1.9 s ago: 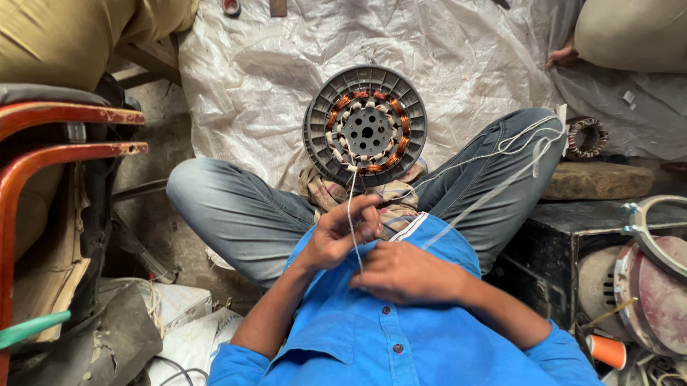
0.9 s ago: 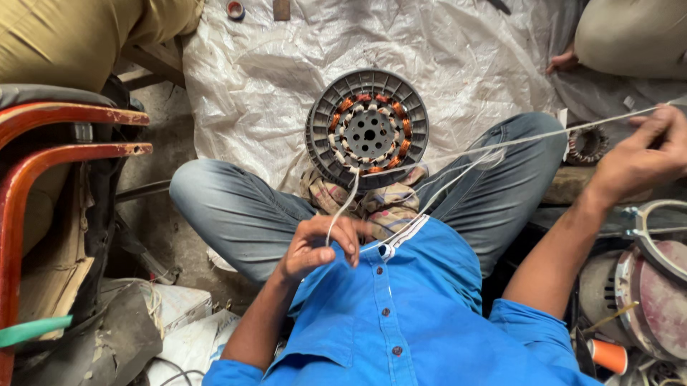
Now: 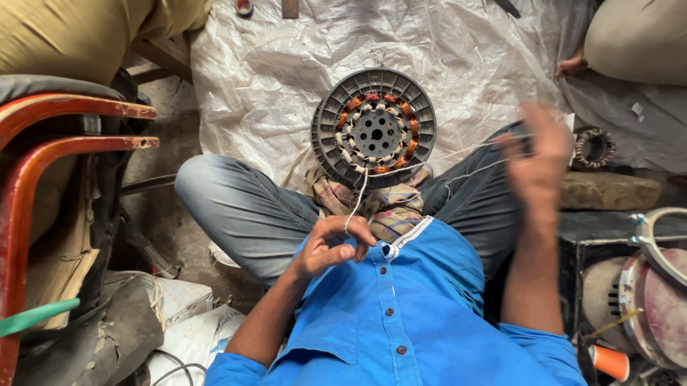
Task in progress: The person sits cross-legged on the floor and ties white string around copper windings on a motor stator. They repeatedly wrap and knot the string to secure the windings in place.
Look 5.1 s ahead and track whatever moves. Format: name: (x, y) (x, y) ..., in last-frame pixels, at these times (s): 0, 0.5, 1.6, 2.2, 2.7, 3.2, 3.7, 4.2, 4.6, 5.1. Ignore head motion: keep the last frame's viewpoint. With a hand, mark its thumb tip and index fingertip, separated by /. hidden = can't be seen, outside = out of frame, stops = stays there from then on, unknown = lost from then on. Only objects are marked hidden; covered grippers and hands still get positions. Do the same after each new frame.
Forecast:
white string: (429, 162) (460, 151) (400, 198) (370, 191) (392, 174) (369, 195) (366, 205) (422, 182) (479, 168) (376, 181)
left hand: (348, 254)/(370, 245) (345, 251)/(366, 242) (350, 255)/(372, 245) (356, 254)/(373, 247) (353, 245)/(370, 240) (349, 223)/(365, 226) (361, 174)/(365, 151) (355, 212)/(358, 204) (370, 202)/(375, 187) (372, 190)/(377, 177)
right hand: (496, 139)/(523, 105) (607, 113)/(615, 111) (426, 225)/(421, 220) (402, 233)/(400, 223) (473, 182)/(501, 136) (385, 227)/(381, 215) (374, 246)/(362, 241) (476, 196)/(473, 192) (507, 155)/(531, 143) (373, 199)/(375, 182)

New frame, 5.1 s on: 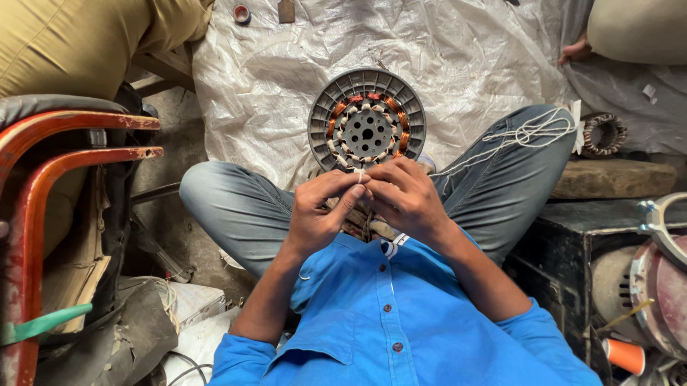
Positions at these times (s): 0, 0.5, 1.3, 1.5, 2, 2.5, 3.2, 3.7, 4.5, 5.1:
white string: (367, 180) (468, 153) (364, 182) (359, 174) (366, 173) (362, 163) (361, 157) (369, 169) (380, 189) (363, 189)
left hand: (362, 189)/(367, 176) (356, 182)/(360, 173) (364, 191)/(366, 179) (351, 154)/(348, 143) (348, 177)/(349, 164) (354, 183)/(352, 173) (356, 182)/(353, 171) stops
right hand: (366, 198)/(367, 181) (522, 156)/(545, 129) (370, 197)/(367, 186) (365, 195)/(366, 187) (367, 199)/(371, 194) (365, 170)/(369, 166) (363, 162)/(368, 158) (373, 170)/(384, 163) (385, 192)/(396, 177) (369, 205)/(367, 203)

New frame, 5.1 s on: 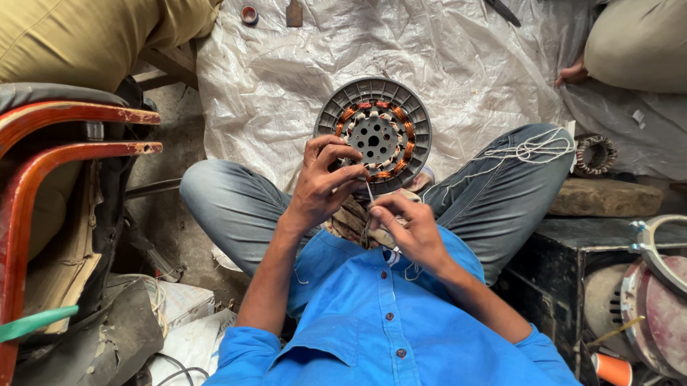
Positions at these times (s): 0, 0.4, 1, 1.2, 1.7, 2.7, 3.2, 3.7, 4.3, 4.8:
white string: (370, 195) (366, 195) (366, 198) (365, 195) (388, 232) (372, 223) (376, 187) (374, 171) (361, 178) (366, 207)
left hand: (365, 188)/(364, 174) (364, 187)/(365, 173) (363, 188)/(366, 174) (362, 184)/(362, 171) (367, 232)/(369, 222) (369, 237)/(373, 219) (360, 227)/(350, 202) (239, 184)/(232, 171) (201, 181)/(204, 171) (349, 219)/(352, 206)
right hand: (375, 211)/(372, 209) (371, 215)/(359, 213) (369, 218)/(360, 217) (367, 215)/(359, 209) (404, 242)/(401, 236) (386, 229)/(386, 219) (392, 224)/(391, 216) (443, 172)/(449, 166) (431, 180)/(436, 172) (386, 211)/(388, 200)

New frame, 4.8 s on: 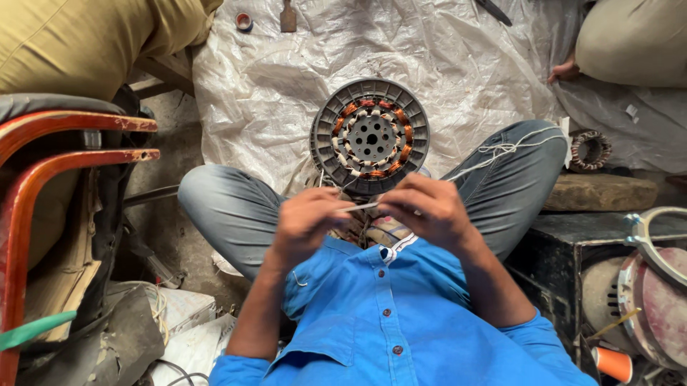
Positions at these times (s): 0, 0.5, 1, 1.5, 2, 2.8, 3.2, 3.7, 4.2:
white string: (363, 206) (361, 205) (373, 187) (366, 198) (381, 223) (384, 218) (362, 181) (352, 212) (345, 155)
left hand: (346, 218)/(349, 205) (377, 239)/(375, 203) (304, 199)/(288, 192) (402, 380)/(363, 366) (383, 239)/(379, 213) (382, 228)/(384, 209) (306, 213)/(311, 211) (289, 203)/(294, 201) (297, 191)/(281, 170)
right hand: (383, 209)/(385, 198) (371, 232)/(375, 219) (405, 202)/(408, 194) (382, 214)/(384, 204) (392, 227)/(392, 217) (399, 222)/(400, 210) (416, 199)/(417, 189) (388, 229)/(384, 219) (446, 199)/(447, 185)

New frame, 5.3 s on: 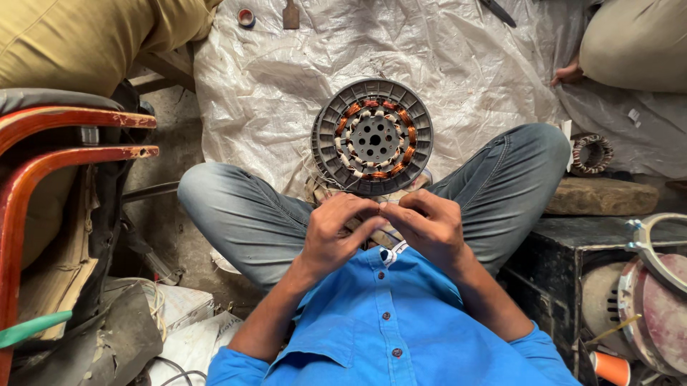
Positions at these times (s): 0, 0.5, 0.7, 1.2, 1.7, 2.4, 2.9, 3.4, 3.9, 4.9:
white string: (370, 206) (376, 200) (377, 202) (368, 175) (367, 174) (367, 178) (357, 215) (360, 216) (414, 188) (450, 169)
left hand: (383, 223)/(375, 206) (369, 199)/(362, 200) (353, 195)/(362, 204) (359, 189)/(346, 182) (358, 186)/(353, 182) (362, 191)/(356, 187) (368, 216)/(370, 203) (388, 281)/(402, 263) (340, 207)/(359, 204) (363, 213)/(368, 206)
right hand: (387, 214)/(383, 205) (388, 202)/(392, 192) (389, 203)/(395, 195) (396, 174)/(399, 170) (392, 172)/(394, 168) (381, 177)/(387, 160) (351, 286)/(343, 268) (390, 264)/(376, 235) (503, 185)/(500, 183) (543, 136)/(575, 124)

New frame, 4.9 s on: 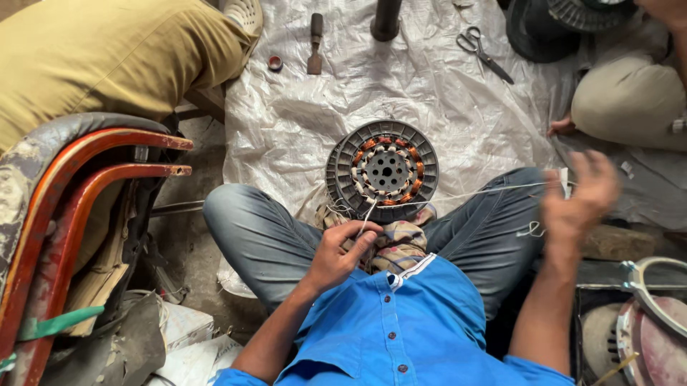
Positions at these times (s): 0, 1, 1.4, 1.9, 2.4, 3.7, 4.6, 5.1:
white string: (456, 196) (412, 221) (448, 195) (467, 190) (406, 215) (380, 199) (381, 201) (402, 218)
left hand: (374, 235)/(378, 229) (366, 232)/(372, 226) (373, 235)/(377, 227) (363, 232)/(368, 224) (372, 265)/(376, 246) (362, 239)/(369, 232) (366, 200)/(369, 193) (364, 207)/(369, 203)
right hand: (544, 169)/(575, 159) (436, 245)/(432, 242) (468, 197)/(494, 164) (611, 167)/(614, 166) (440, 244)/(437, 233) (393, 207)/(395, 195) (380, 222)/(385, 219) (433, 240)/(433, 235)

